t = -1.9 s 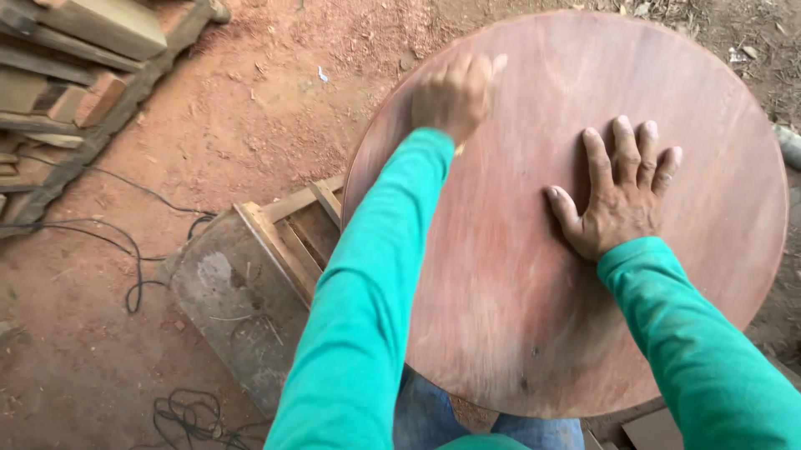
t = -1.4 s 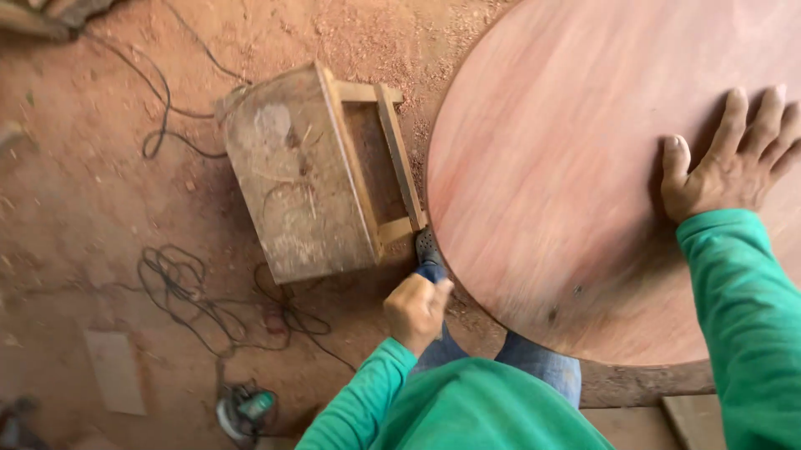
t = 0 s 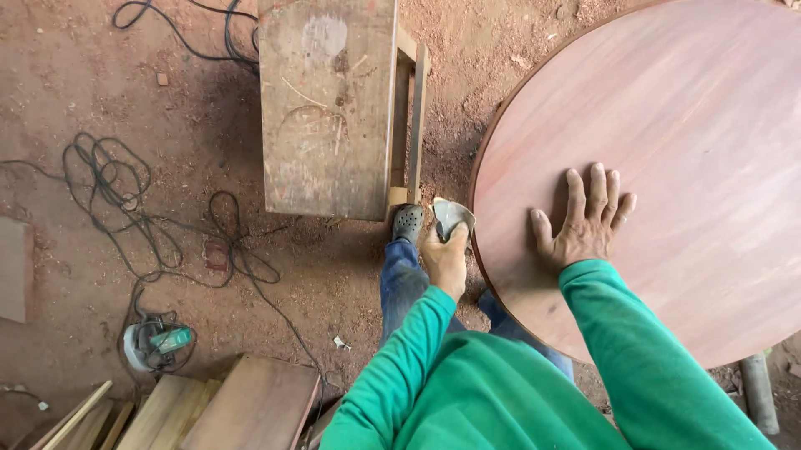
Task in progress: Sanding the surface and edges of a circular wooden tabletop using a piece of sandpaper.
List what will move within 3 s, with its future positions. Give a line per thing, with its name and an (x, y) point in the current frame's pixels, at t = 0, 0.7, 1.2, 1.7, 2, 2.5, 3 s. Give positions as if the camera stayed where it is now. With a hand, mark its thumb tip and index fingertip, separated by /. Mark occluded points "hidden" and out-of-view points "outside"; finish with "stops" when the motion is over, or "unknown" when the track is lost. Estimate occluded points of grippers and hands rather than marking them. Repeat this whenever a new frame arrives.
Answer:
folded piece of sandpaper: (452, 216) (451, 206) (444, 207) (448, 203) (454, 201) (466, 172) (477, 134)
left hand: (463, 226)/(458, 224) (467, 208)/(450, 197) (459, 201)/(442, 195) (455, 204)/(450, 194) (461, 203)/(458, 200) (464, 181)/(463, 177) (483, 145)/(480, 145)

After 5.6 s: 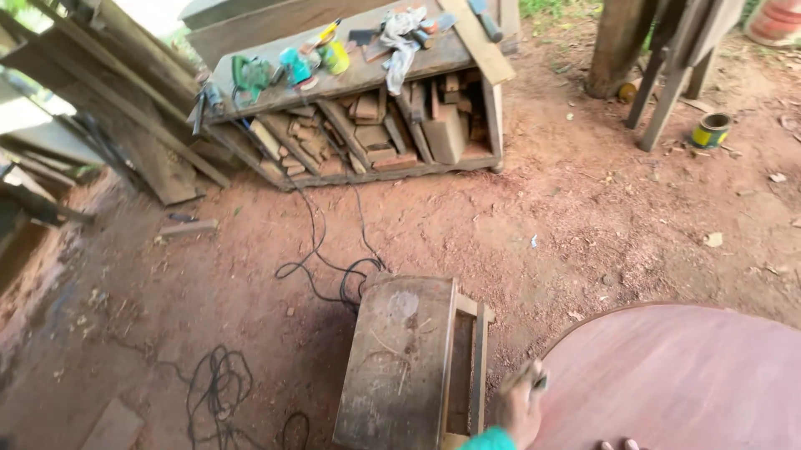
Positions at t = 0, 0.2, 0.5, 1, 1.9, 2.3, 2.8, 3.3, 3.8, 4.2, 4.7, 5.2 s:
folded piece of sandpaper: (536, 380) (595, 322) (539, 363) (573, 353) (728, 313) (523, 421) (531, 413) (584, 340) (538, 374) outside outside outside
left hand: (542, 379)/(546, 364) (588, 331)/(597, 322) (539, 362)/(550, 336) (569, 353)/(589, 330) (700, 312)/(724, 302) (524, 420)/(525, 385) (533, 423)/(533, 383) (576, 353)/(582, 327) (541, 391)/(540, 374) outside/(529, 449) outside outside

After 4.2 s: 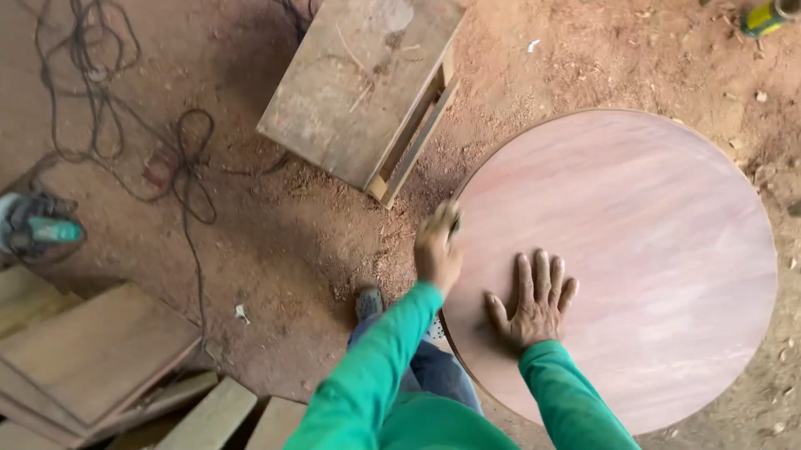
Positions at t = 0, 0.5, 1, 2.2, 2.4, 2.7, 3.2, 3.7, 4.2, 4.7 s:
folded piece of sandpaper: (453, 221) (447, 241) (452, 245) (451, 304) (472, 188) (451, 288) (454, 319) (462, 356) (444, 344) (428, 318)
left hand: (457, 235)/(463, 212) (452, 251)/(452, 225) (454, 257)/(448, 241) (456, 305)/(448, 292) (473, 212)/(468, 203) (450, 290)/(445, 274) (459, 316)/(451, 304) (467, 350)/(455, 335) (448, 338)/(450, 331) (434, 314)/(437, 308)

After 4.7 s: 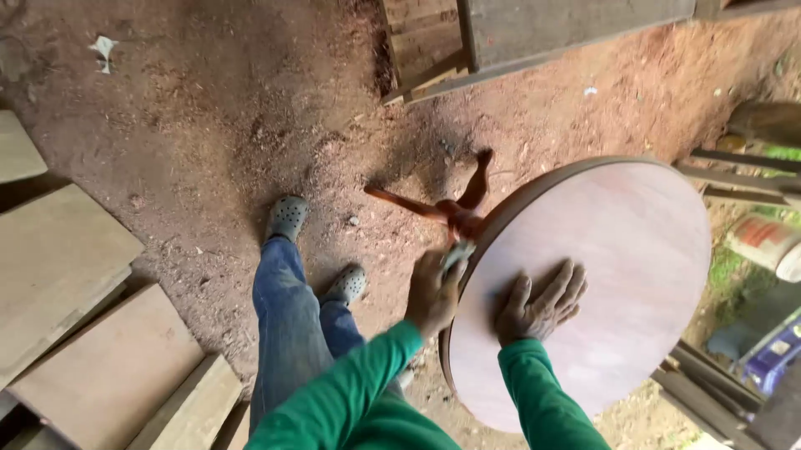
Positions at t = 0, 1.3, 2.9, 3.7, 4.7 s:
folded piece of sandpaper: (457, 256) hidden hidden (513, 396) (412, 351)
left hand: (472, 258)/(471, 254) (695, 289)/(673, 281) unknown
right hand: (519, 281)/(569, 264) (494, 244)/(547, 239) (493, 343)/(543, 319) (497, 439)/(559, 399) (402, 352)/(408, 339)

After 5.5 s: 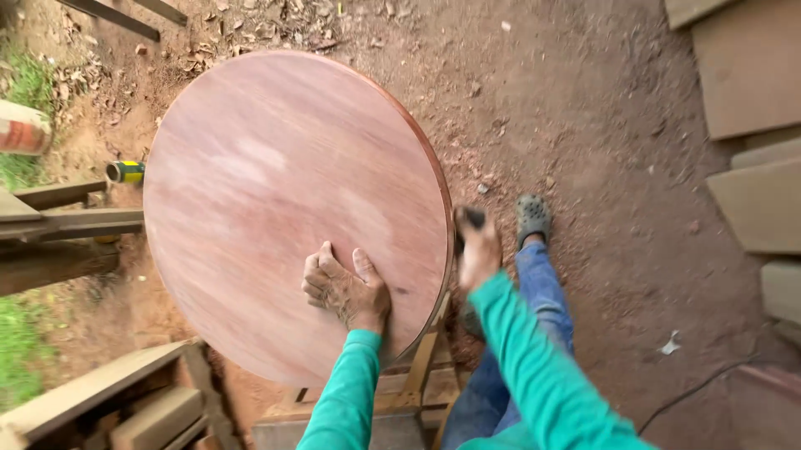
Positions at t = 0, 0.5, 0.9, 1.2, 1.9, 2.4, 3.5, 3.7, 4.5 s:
folded piece of sandpaper: (468, 225) (454, 184) (463, 230) (446, 313) (463, 196) (452, 171) (447, 163) (461, 231) (436, 143)
left hand: (363, 252)/(330, 243) (364, 255)/(332, 243) (365, 252)/(333, 240) (365, 254)/(334, 242) (372, 249)/(340, 234) (390, 241)/(351, 207) (393, 244)/(354, 211) (394, 241)/(356, 209) (390, 175)/(340, 145)
right hand: (455, 215)/(460, 216) (435, 183)/(448, 181) (445, 223)/(452, 227) (431, 298)/(440, 300) (440, 197)/(450, 193) (436, 173)/(441, 175) (429, 173)/(438, 169) (444, 223)/(455, 225) (413, 152)/(422, 143)

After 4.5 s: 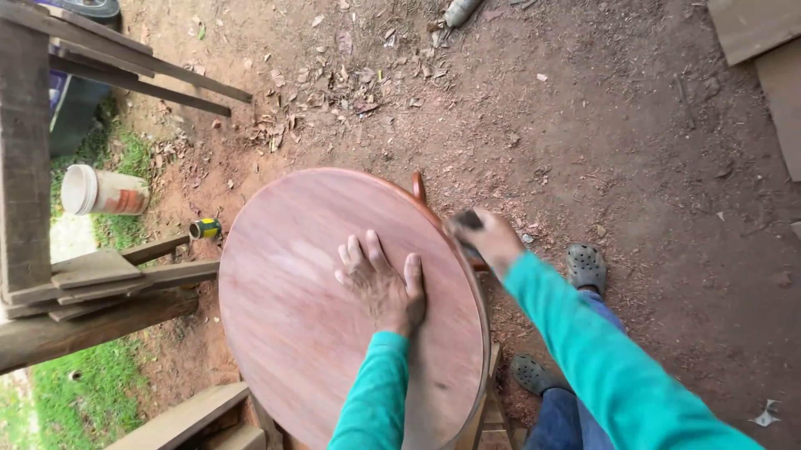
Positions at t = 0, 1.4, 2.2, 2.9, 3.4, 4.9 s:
folded piece of sandpaper: (464, 225) (423, 192) (487, 237) (462, 208) (458, 209) (457, 193)
left hand: (421, 261)/(374, 238) (421, 246)/(373, 223) (421, 246)/(373, 225) (424, 248)/(376, 228) (380, 214)/(336, 226) (377, 209)/(334, 221)
right hand: (443, 236)/(451, 223) (414, 203)/(427, 196) (467, 239)/(479, 229) (445, 213)/(456, 206) (437, 206)/(449, 201) (431, 204)/(446, 197)

